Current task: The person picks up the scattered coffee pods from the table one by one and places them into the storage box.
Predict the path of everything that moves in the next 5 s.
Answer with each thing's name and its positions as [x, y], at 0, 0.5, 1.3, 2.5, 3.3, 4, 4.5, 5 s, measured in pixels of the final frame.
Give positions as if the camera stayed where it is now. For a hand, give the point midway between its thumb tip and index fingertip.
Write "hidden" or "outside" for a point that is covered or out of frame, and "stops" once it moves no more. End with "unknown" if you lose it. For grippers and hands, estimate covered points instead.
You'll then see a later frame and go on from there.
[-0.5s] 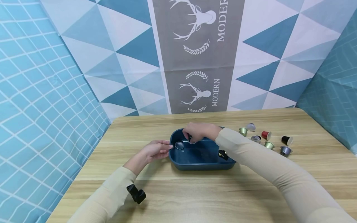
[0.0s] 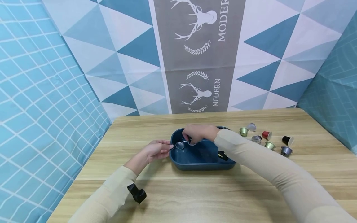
right hand: [187, 144] [186, 145] [185, 145] [195, 141] [205, 141] [214, 141] [224, 138] [234, 137]

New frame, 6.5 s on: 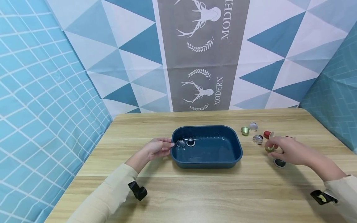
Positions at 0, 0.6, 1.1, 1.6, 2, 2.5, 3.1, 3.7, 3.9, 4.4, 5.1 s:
black coffee pod with silver rim: [280, 162] [280, 162] [280, 160] [275, 157] [271, 155] [267, 152] [264, 150] [262, 147] [260, 146] [256, 142] [250, 138]
right hand: [266, 155] [273, 163] [275, 165] [271, 161] [267, 159] [263, 157] [259, 153] [256, 150] [255, 149] [251, 146] [245, 141]

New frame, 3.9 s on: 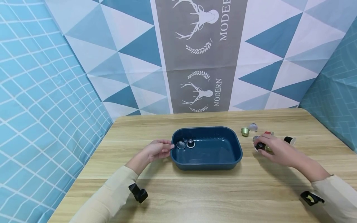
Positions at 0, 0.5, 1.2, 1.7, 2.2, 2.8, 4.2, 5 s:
black coffee pod with silver rim: [260, 146] [256, 143] [250, 138] [244, 136] [239, 134] [232, 131] [214, 129] [207, 131]
right hand: [255, 149] [251, 146] [245, 142] [239, 138] [235, 137] [227, 134] [208, 132] [201, 134]

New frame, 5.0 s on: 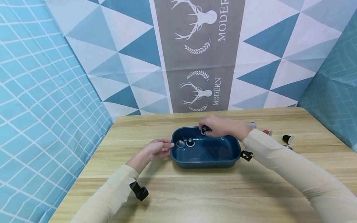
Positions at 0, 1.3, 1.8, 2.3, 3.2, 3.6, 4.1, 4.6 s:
black coffee pod with silver rim: [206, 129] [197, 137] [197, 140] stops
right hand: [200, 132] [194, 140] [193, 142] [195, 143] [198, 142] [203, 142] [209, 139] [216, 138]

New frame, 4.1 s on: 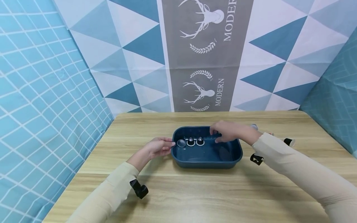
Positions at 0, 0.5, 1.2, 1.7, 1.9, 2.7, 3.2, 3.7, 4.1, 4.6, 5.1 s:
right hand: [211, 140] [219, 138] [235, 134] [245, 135] [249, 136] [263, 141] [271, 145] [276, 148] [284, 151] [283, 155] [282, 155]

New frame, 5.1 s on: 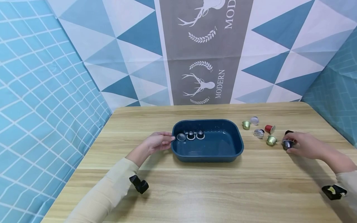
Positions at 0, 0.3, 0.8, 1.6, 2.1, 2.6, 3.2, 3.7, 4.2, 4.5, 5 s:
metallic blue-gray coffee pod: [288, 144] [287, 143] [286, 140] [274, 136] [269, 134] [265, 133] [257, 130] [250, 128] [244, 125] [239, 123] [235, 119]
right hand: [284, 148] [283, 147] [282, 144] [271, 140] [265, 137] [262, 136] [252, 132] [245, 131] [239, 128] [235, 125] [230, 122]

